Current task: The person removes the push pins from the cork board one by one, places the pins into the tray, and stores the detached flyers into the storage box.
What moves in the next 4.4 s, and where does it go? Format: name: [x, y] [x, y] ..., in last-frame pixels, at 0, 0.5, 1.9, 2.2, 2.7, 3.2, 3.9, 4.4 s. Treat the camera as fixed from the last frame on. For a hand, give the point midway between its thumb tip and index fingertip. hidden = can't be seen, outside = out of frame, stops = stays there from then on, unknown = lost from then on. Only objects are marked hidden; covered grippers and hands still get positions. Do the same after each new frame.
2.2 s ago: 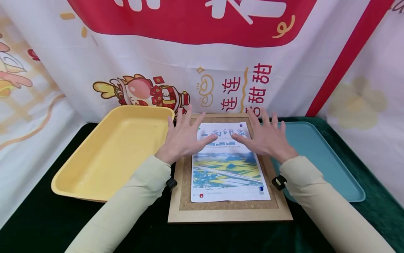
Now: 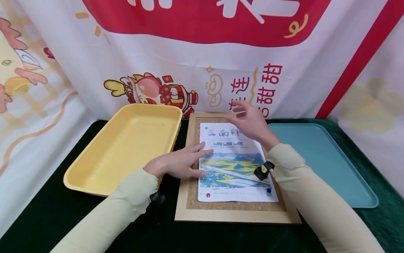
right hand: [225, 110] [210, 116] [205, 128] stops

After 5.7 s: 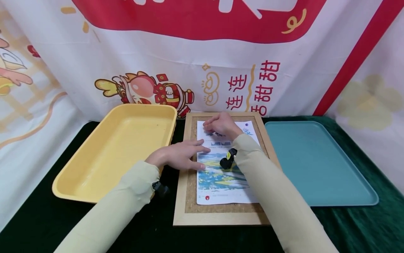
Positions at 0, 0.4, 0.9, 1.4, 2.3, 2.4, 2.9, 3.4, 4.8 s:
right hand: [202, 127] [213, 121] [229, 119] [236, 116] [257, 112] [258, 112] [261, 112] [266, 114] [274, 126]

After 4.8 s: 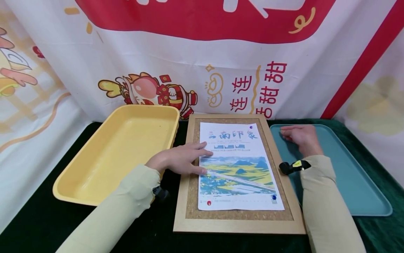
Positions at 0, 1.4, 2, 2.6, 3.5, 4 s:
right hand: [280, 129] [280, 130] [279, 128] [268, 123] [252, 129] [250, 129]

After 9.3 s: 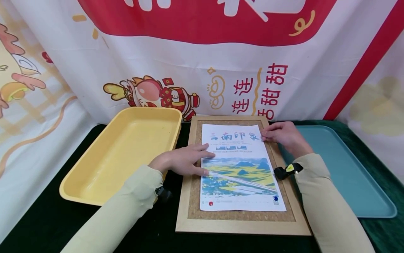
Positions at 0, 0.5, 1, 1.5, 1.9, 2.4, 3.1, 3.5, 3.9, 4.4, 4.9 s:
right hand: [259, 132] [265, 129] [268, 127] [275, 127] [283, 128] [288, 134] [285, 136] [286, 135] [284, 132] [269, 124] [246, 130]

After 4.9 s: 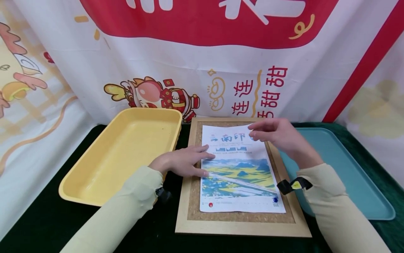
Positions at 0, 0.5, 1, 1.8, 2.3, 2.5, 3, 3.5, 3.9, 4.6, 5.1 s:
right hand: [246, 131] [229, 142] [221, 155] [210, 182] [209, 192] [209, 196] [208, 204] stops

